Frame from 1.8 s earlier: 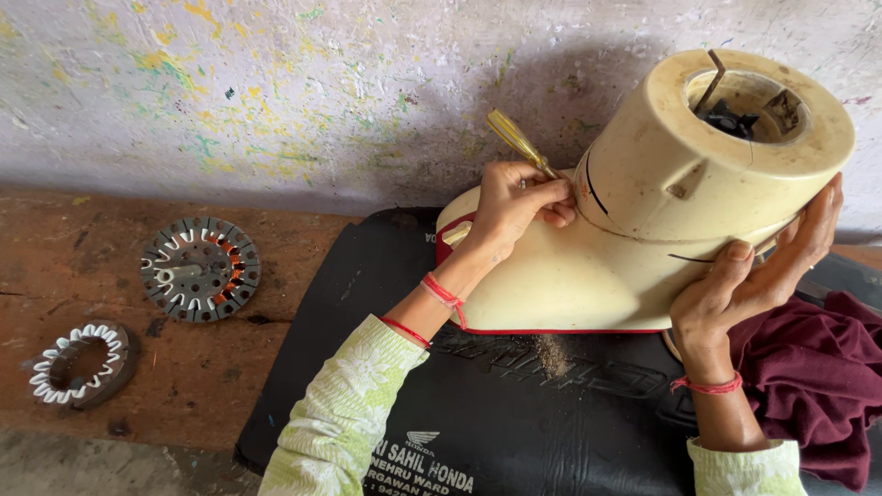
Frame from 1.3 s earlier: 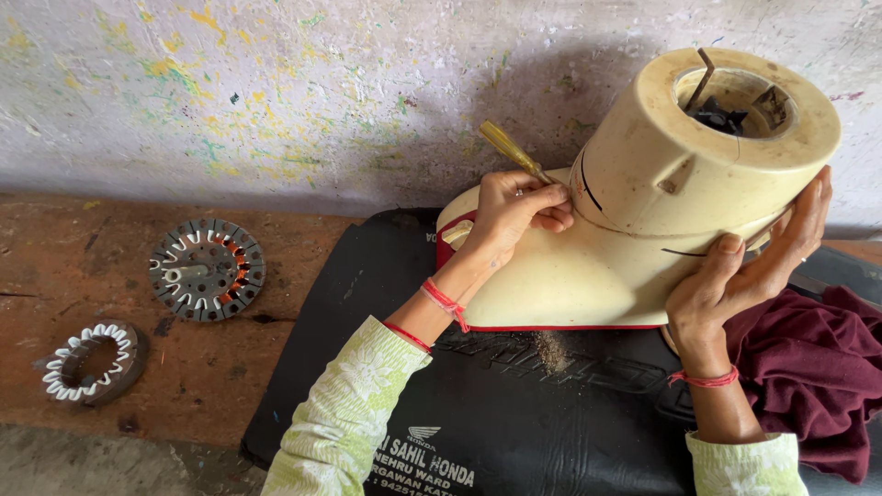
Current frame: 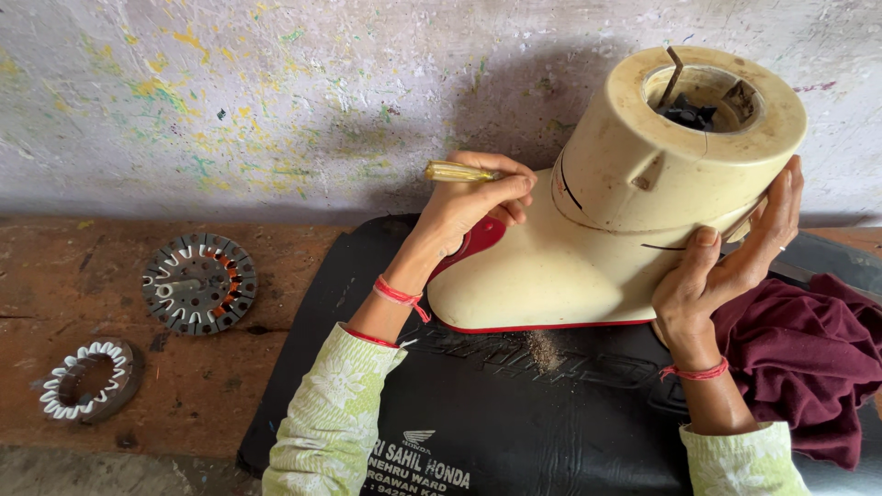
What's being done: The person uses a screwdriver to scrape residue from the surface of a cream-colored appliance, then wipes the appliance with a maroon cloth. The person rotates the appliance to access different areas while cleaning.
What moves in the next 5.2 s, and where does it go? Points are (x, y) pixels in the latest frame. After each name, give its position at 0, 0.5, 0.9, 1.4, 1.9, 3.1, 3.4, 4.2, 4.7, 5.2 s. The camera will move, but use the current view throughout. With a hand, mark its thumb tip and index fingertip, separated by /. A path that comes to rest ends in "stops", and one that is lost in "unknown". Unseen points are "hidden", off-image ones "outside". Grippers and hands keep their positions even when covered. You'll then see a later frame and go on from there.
yellow-handled screwdriver: (475, 174) (477, 170) (489, 184) (485, 180) (496, 179) (506, 193) (517, 204) (523, 205) stops
left hand: (525, 183)/(532, 183) (527, 175)/(542, 186) (532, 191)/(532, 192) (526, 194)/(525, 190) (540, 204)/(536, 196) (554, 218)/(553, 209) (564, 229)/(563, 220) (572, 228)/(574, 220) stops

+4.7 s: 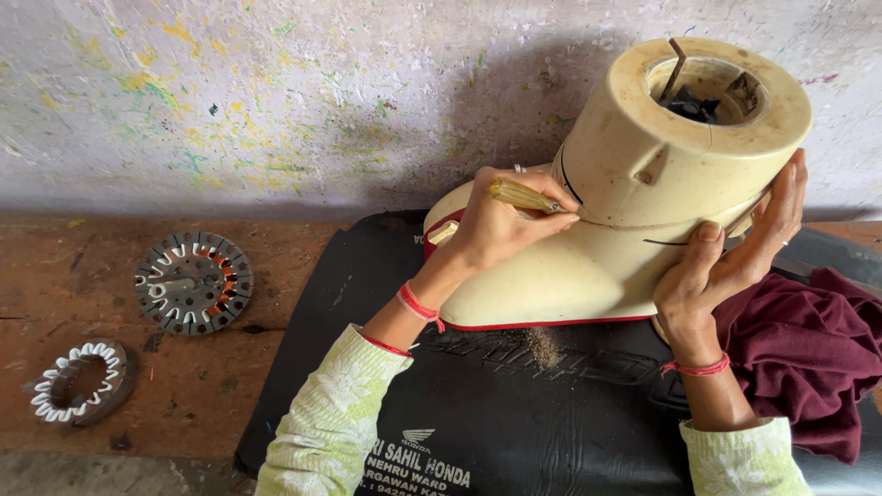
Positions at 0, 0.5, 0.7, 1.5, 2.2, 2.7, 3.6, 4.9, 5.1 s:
yellow-handled screwdriver: (531, 198) (525, 197) (535, 207) (526, 191) (526, 190) (517, 182) (445, 132) (410, 235) (410, 235)
maroon cloth: (801, 353) (801, 353) (801, 353) (801, 353) (801, 353) (801, 353) (801, 353) (739, 339) (713, 323)
left hand: (574, 217)/(572, 208) (570, 215)/(567, 210) (586, 228)/(583, 221) (565, 212)/(563, 207) (567, 215)/(565, 210) (556, 209)/(553, 203) (466, 166)/(463, 174) (513, 172)/(507, 168) (507, 174)/(504, 168)
right hand: (714, 222)/(790, 169) (714, 220)/(789, 166) (714, 220)/(790, 165) (717, 220)/(791, 169) (713, 222)/(792, 163) (715, 222)/(796, 164) (741, 235)/(782, 174) (590, 280)/(577, 254) (535, 267)/(532, 217)

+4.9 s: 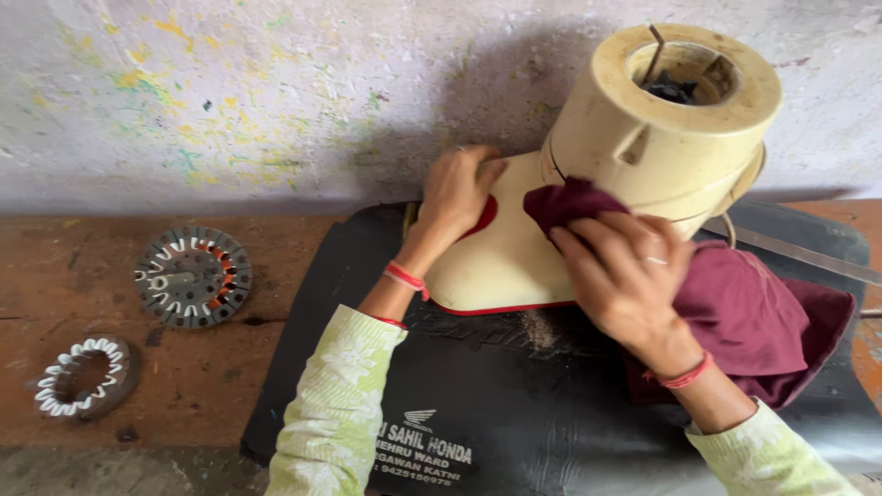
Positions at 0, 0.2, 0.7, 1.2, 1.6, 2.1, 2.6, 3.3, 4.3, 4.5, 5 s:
maroon cloth: (717, 303) (694, 292) (655, 301) (654, 322) (660, 326) (658, 300) (666, 297) (655, 281) (657, 314) (664, 302) (671, 298)
right hand: (580, 258)/(568, 233) (529, 248)/(525, 201) (517, 241)/(492, 203) (619, 281)/(602, 269) (623, 277)/(607, 258) (640, 224)/(654, 205) (661, 208)/(699, 166) (621, 192)/(612, 163) (619, 233)/(639, 188) (679, 209)/(743, 147) (739, 176)/(768, 145)

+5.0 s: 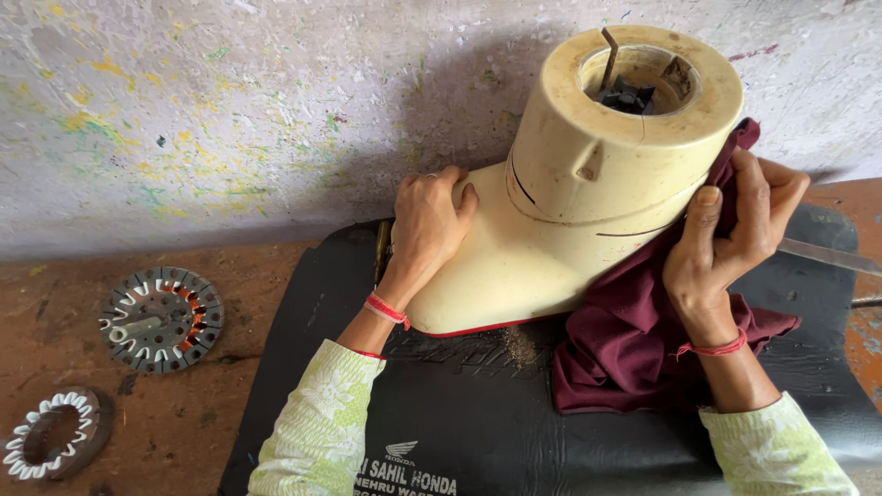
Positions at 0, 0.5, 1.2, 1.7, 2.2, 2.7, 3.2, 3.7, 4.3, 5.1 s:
maroon cloth: (648, 314) (651, 309) (645, 315) (644, 322) (642, 324) (636, 340) (642, 285) (712, 294) (602, 302) (602, 324)
left hand: (471, 185)/(463, 179) (469, 185)/(462, 180) (468, 185)/(460, 180) (469, 186)/(462, 180) (468, 187)/(462, 181) (469, 187)/(460, 180) (472, 183)/(459, 171) (576, 334)/(535, 301) (573, 259)/(585, 254) (585, 269)/(574, 271)
right hand: (707, 181)/(735, 146) (743, 153)/(731, 155) (718, 179)/(724, 170) (716, 190)/(712, 183) (708, 185)/(709, 179) (613, 365)/(629, 298) (687, 289)/(679, 271) (787, 240)/(785, 227) (560, 355)/(599, 282) (567, 377)/(634, 287)

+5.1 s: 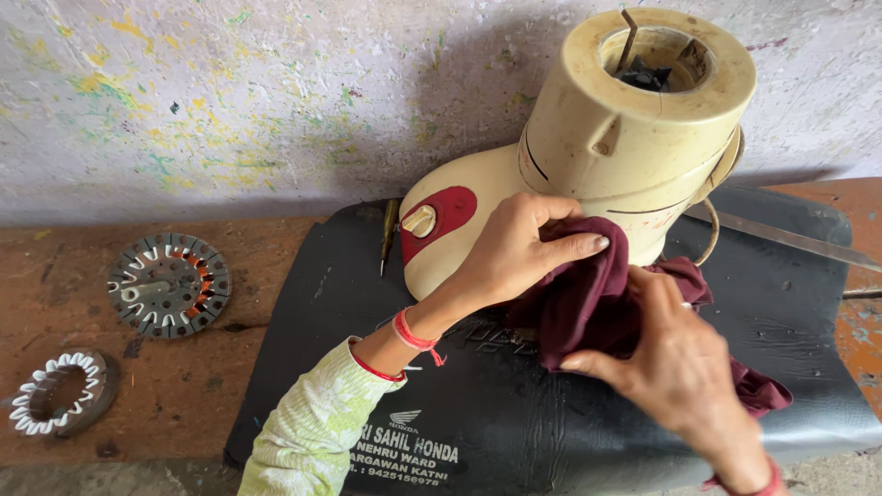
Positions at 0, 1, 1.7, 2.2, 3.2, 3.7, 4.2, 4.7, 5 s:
maroon cloth: (606, 303) (677, 316) (744, 310) (749, 292) (645, 298) (653, 319) (630, 292) (602, 294) (571, 276)
left hand: (593, 248)/(581, 251) (643, 314)/(643, 281) (646, 312)/(656, 273) (469, 132)/(474, 117) (478, 157)/(475, 156) (485, 163)/(473, 153) (484, 162)/(470, 154) (484, 161)/(472, 154) (475, 152)/(472, 154)
right hand: (569, 355)/(638, 270) (728, 284)/(712, 280) (740, 264)/(716, 272) (658, 270)/(666, 263) (623, 312)/(605, 299) (615, 325)/(628, 292) (540, 309)/(529, 251) (542, 329)/(505, 284) (461, 275)/(474, 207)

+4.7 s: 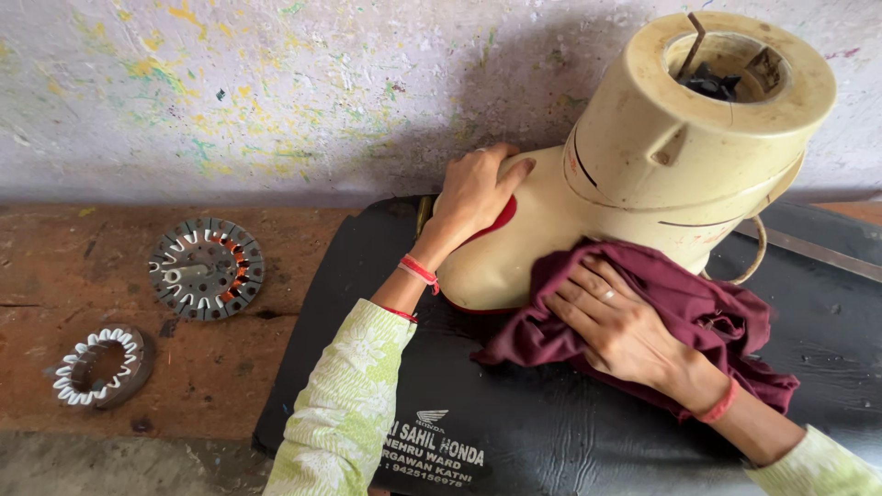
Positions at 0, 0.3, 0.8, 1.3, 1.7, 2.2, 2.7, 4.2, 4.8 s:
maroon cloth: (648, 310) (617, 289) (623, 293) (629, 307) (612, 292) (579, 311) (595, 304) (612, 305) (630, 314)
cream-colored mixer appliance: (642, 174) (642, 173) (643, 175) (646, 179) (642, 178) (640, 176) (651, 178) (627, 183) (624, 180)
left hand: (530, 163)/(516, 155) (521, 154)/(516, 155) (520, 152)/(517, 154) (518, 155)/(519, 156) (520, 150)/(517, 150) (535, 221)/(537, 163) (549, 273)/(524, 247) (585, 232)/(584, 214) (656, 278)/(670, 255)
right hand: (579, 340)/(545, 291) (499, 279)/(518, 211) (521, 288)/(537, 242) (533, 303)/(547, 257) (510, 284)/(510, 224) (562, 288)/(551, 205) (788, 214)/(826, 147) (808, 145)/(771, 120) (811, 150)/(777, 121)

